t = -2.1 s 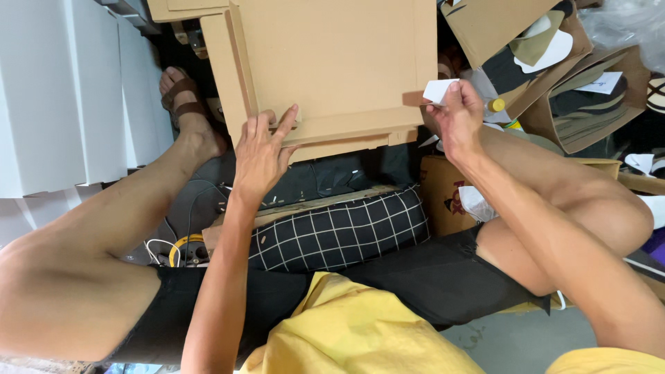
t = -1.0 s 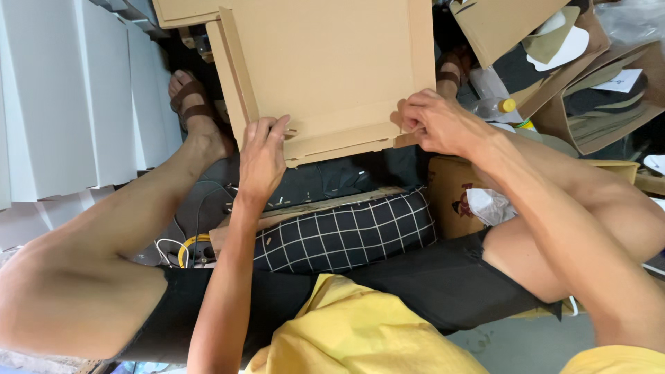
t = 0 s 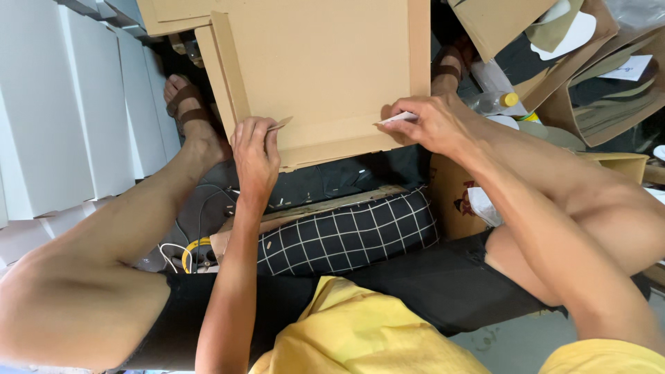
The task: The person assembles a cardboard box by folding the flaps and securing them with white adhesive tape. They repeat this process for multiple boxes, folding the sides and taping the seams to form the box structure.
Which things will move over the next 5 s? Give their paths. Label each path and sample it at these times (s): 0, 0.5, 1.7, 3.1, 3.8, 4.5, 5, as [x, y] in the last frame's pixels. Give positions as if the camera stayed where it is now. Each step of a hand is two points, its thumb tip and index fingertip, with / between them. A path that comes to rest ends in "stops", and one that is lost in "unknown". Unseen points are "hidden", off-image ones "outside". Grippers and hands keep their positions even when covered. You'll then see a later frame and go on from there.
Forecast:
brown and white cardboard shoebox: [324, 69] [320, 65] [314, 50] [307, 35] [304, 23] [302, 13] [303, 13]
left hand: [276, 135]/[277, 133] [266, 128]/[265, 119] [258, 123]/[261, 108] [280, 115]/[270, 96] [289, 121]/[290, 113] [302, 115]/[293, 96] [304, 125]/[297, 115]
right hand: [387, 131]/[392, 128] [406, 90]/[408, 89] [409, 78]/[412, 70] [387, 73]/[388, 72] [382, 88]/[379, 82] [399, 87]/[409, 60] [393, 100]/[398, 95]

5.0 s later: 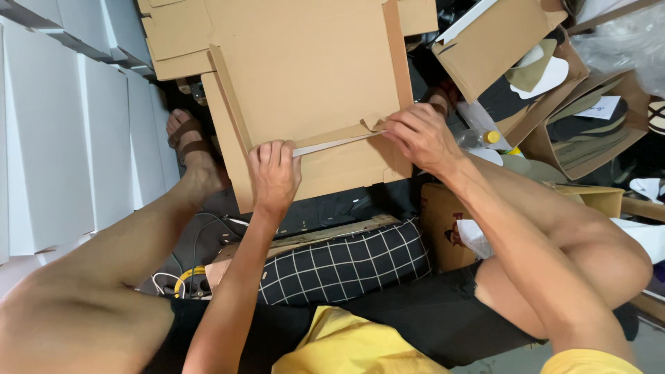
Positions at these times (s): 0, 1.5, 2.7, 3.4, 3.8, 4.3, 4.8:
brown and white cardboard shoebox: [299, 62] [295, 68] [293, 53] [294, 49] [291, 49] [289, 48] [294, 14]
left hand: [299, 160]/[293, 151] [301, 159]/[297, 153] [300, 150]/[287, 123] [300, 149]/[285, 133] [301, 147]/[290, 133] [285, 149]/[293, 147] [289, 162]/[274, 158]
right hand: [383, 139]/[387, 134] [376, 115]/[380, 121] [377, 127]/[374, 110] [367, 136]/[371, 106] [372, 124]/[364, 118] [359, 127]/[362, 124] [356, 143]/[370, 130]

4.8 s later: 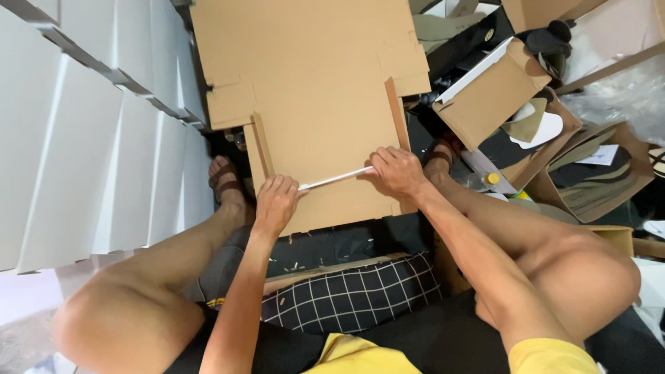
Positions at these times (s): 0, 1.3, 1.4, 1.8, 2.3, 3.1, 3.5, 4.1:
brown and white cardboard shoebox: [317, 83] [327, 121] [324, 122] [319, 122] [314, 115] [318, 110] [315, 116] [309, 98]
left hand: [309, 196]/[296, 192] [299, 219]/[252, 196] [262, 191]/[217, 195] [292, 174]/[274, 163] [224, 126]/[207, 142] [298, 119]/[271, 105] [284, 74]/[272, 88] [190, 14]/[189, 16]
right hand: [364, 177]/[377, 168] [415, 173]/[421, 148] [423, 135]/[458, 113] [388, 140]/[394, 128] [399, 77]/[431, 66] [364, 103]/[383, 83] [337, 67]/[354, 74] outside

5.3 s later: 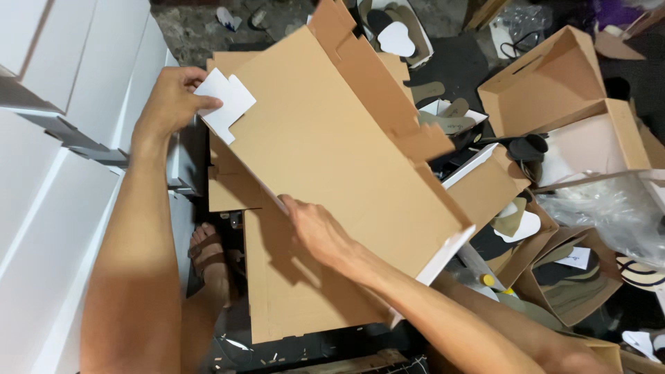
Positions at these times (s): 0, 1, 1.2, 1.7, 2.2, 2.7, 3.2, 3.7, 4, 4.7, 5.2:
brown and white cardboard shoebox: [332, 161] [385, 194] [381, 197] [378, 184] [363, 180] [358, 187] [355, 196] [354, 185] [374, 192] [368, 188] [378, 211]
left hand: [221, 112]/[220, 96] [316, 250]/[315, 251] [315, 248]/[314, 249] [317, 249]/[318, 253] [315, 249]/[316, 252] [314, 252]/[319, 255] [315, 256]/[317, 257] [306, 260]/[297, 257] [379, 270]/[371, 267] [275, 233]/[283, 208] [289, 261]/[308, 265]
right hand: [307, 224]/[283, 211] [363, 298]/[361, 258] [436, 286]/[411, 263] [390, 252]/[405, 252] [343, 250]/[349, 252] [347, 256]/[341, 254] [337, 257]/[334, 249] [336, 259]/[339, 252] [407, 242]/[408, 224] [438, 230]/[431, 231] [385, 294]/[383, 271]

